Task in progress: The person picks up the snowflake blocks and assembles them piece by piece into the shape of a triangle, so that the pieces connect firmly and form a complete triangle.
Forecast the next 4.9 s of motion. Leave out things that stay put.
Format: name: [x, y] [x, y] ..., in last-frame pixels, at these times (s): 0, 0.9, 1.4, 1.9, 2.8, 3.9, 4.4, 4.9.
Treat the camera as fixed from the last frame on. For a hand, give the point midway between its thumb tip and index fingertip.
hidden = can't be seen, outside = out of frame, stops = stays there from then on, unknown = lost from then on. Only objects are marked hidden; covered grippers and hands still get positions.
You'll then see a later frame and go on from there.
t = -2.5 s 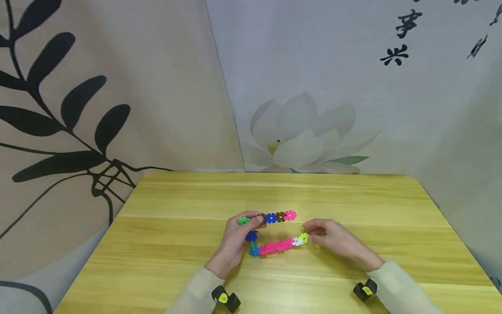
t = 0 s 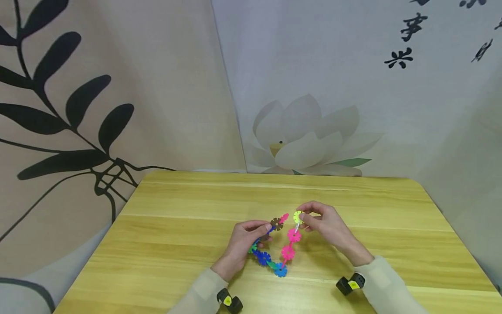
left hand: [266, 225] [268, 228] [267, 228] [268, 227] [268, 228] [279, 226] stops
right hand: [294, 214] [291, 210] [290, 210] [287, 212] [286, 210] [284, 212] stops

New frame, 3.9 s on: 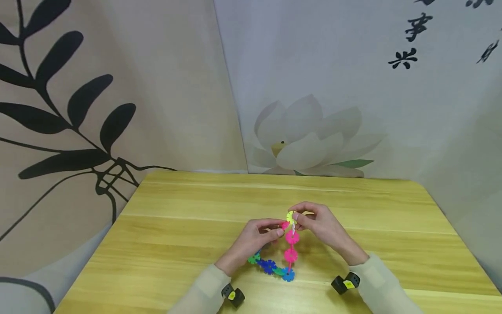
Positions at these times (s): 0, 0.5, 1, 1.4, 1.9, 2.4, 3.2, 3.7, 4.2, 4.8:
multicolored snowflake block chain: [278, 250] [279, 251] [278, 252] [278, 253] [278, 253] [277, 252] [284, 248] [287, 245] [288, 243] [290, 240]
left hand: [281, 227] [280, 227] [279, 226] [277, 226] [277, 226] [270, 225] [262, 246] [261, 231] [266, 233] [269, 231]
right hand: [286, 214] [285, 216] [282, 215] [282, 211] [279, 218] [281, 221] [292, 214] [295, 212] [297, 213] [298, 214]

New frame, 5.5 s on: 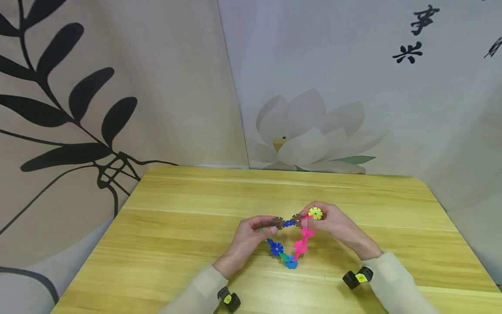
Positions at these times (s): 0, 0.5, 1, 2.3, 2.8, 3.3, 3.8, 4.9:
right hand: [296, 220] [296, 216] [295, 216] [290, 218] [290, 219] [290, 219] [289, 220] [297, 197]

